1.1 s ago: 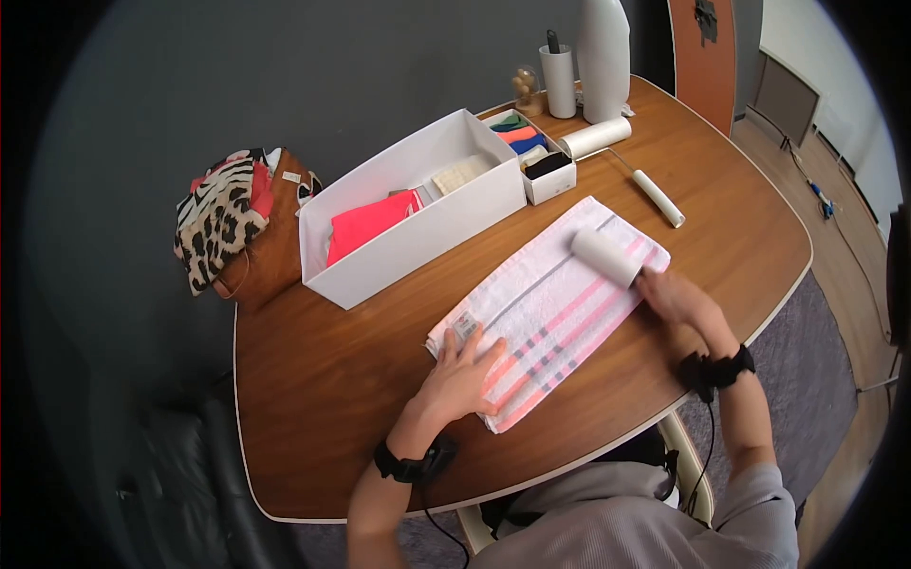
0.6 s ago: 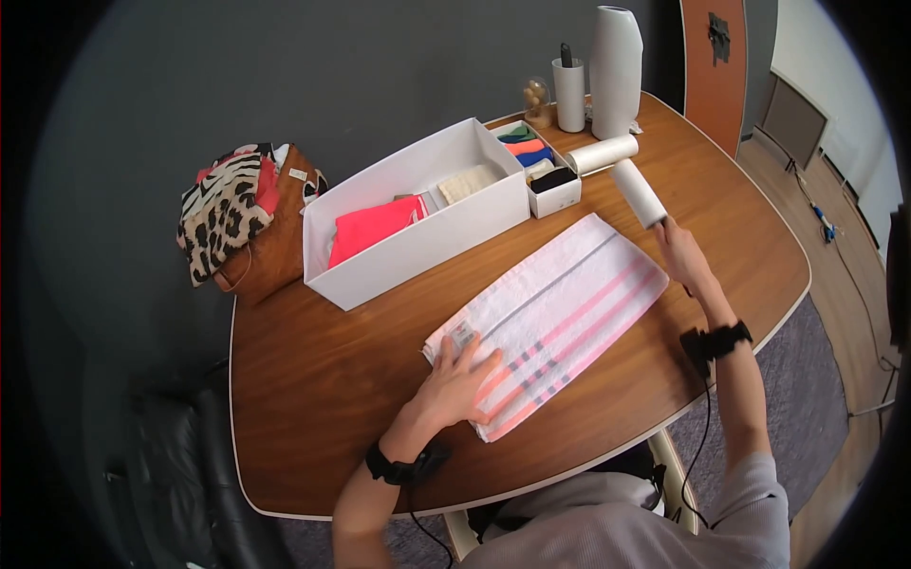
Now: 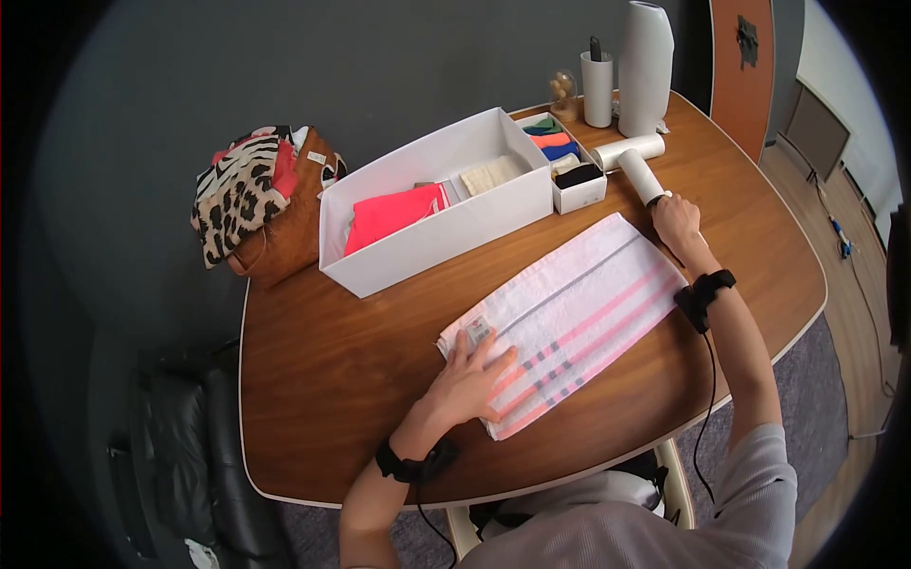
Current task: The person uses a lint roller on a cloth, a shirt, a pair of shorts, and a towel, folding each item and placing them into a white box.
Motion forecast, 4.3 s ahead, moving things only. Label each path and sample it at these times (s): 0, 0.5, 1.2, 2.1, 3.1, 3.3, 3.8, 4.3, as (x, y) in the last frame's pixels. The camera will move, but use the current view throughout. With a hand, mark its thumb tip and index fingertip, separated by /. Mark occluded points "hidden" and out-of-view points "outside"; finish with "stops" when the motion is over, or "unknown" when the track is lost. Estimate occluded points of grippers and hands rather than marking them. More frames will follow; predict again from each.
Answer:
pink and white striped towel: (567, 321) (566, 323) (564, 325) (515, 357) (522, 352) (513, 348) (552, 324) (672, 277)
large white storage box: (436, 206) (436, 206) (436, 206) (436, 206) (436, 206) (436, 206) (427, 209) (436, 261)
right hand: (661, 210)/(668, 209) (649, 267)/(668, 255) (630, 247)/(624, 247) (550, 375)/(543, 326) (552, 340)/(545, 278) (546, 340)/(549, 327) (591, 308)/(581, 291) (714, 241)/(677, 226)

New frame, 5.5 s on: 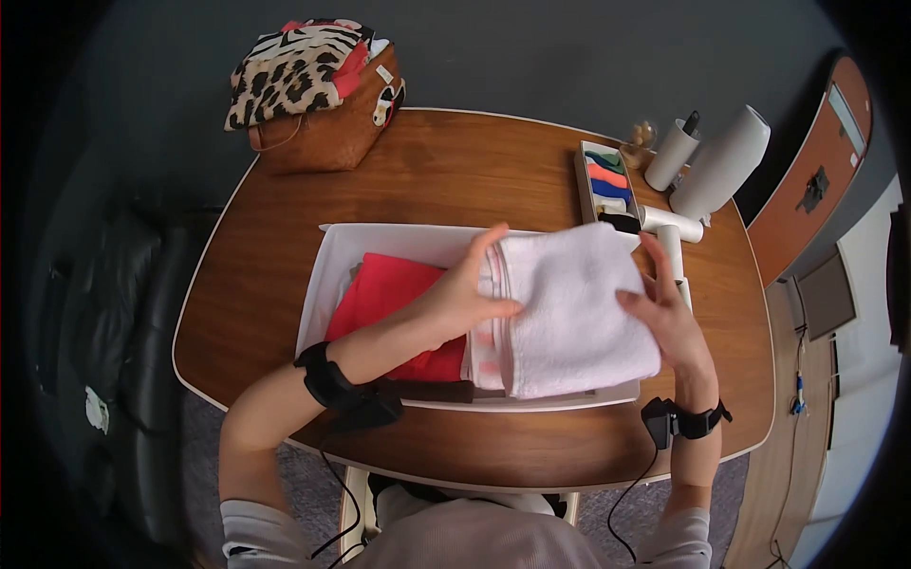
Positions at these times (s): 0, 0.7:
pink and white striped towel: (564, 312) (559, 336)
left hand: (519, 301)/(500, 228) (500, 359)/(503, 323)
right hand: (623, 292)/(629, 246) (622, 347)/(633, 311)

